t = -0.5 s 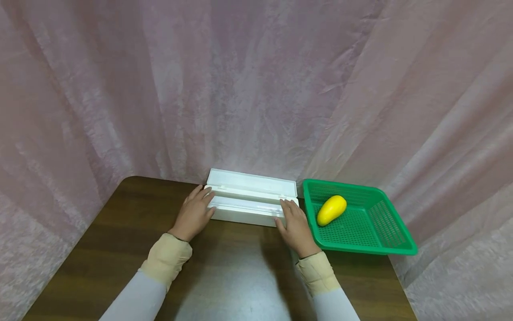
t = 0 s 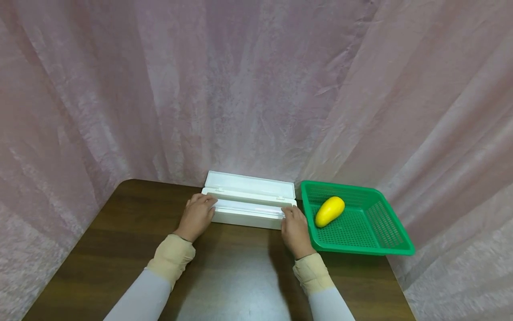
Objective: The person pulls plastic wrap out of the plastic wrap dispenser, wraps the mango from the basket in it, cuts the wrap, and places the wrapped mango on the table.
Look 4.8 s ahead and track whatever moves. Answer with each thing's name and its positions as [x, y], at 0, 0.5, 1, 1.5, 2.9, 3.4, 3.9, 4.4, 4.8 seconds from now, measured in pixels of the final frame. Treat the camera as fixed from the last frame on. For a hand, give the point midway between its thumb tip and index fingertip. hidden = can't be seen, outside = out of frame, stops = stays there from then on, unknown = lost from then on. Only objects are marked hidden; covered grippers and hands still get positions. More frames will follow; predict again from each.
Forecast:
left hand: [214, 204] [215, 205] [214, 206] [214, 205] [214, 199] [214, 197] [214, 194] stops
right hand: [280, 213] [282, 214] [281, 215] [281, 213] [282, 207] [282, 206] [282, 204] [283, 202] [284, 200]

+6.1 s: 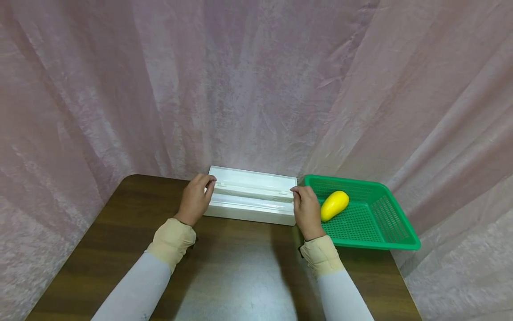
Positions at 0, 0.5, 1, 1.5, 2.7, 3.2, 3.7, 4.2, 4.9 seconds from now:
clear plastic wrap sheet: [252, 194] [253, 194] [253, 193] [252, 191] [251, 188] [250, 187] [250, 188] [251, 192] [251, 207]
left hand: [214, 182] [213, 181] [211, 179] [210, 176] [206, 172] [204, 171] [203, 170] [201, 177] [198, 204]
right hand: [290, 191] [292, 190] [293, 188] [293, 186] [297, 183] [297, 182] [299, 181] [299, 188] [300, 217]

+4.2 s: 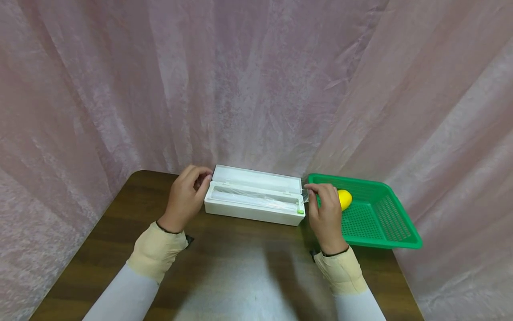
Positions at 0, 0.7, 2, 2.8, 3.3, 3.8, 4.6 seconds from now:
clear plastic wrap sheet: [257, 191] [257, 205] [250, 227] [249, 234] [249, 238] stops
left hand: [209, 176] [206, 201] [201, 234] [204, 256] [203, 260] [203, 262] [200, 263]
right hand: [305, 188] [305, 216] [289, 249] [282, 263] [284, 268] [286, 272] [288, 276]

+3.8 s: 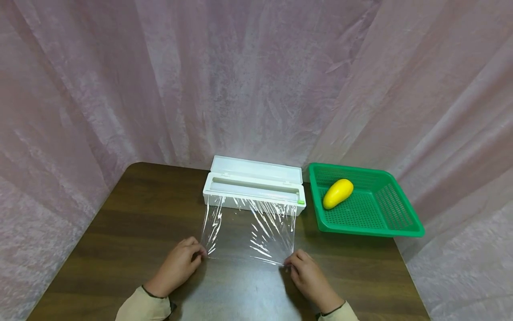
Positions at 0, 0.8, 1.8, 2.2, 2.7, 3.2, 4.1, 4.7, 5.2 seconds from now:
right hand: [287, 264] [288, 268] [289, 268] [288, 268] [291, 271] [295, 274] [296, 274] [293, 267] [292, 259]

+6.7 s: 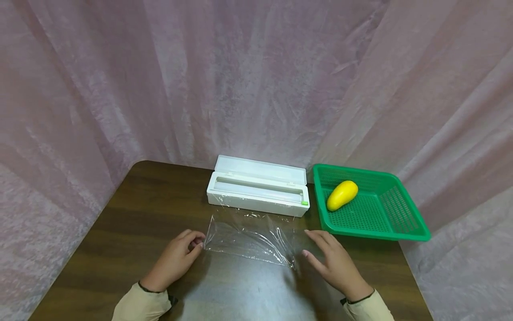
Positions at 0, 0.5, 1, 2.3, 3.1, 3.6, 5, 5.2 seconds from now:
right hand: [302, 241] [309, 233] [320, 222] [331, 202] [334, 192] [336, 187] [339, 179] unknown

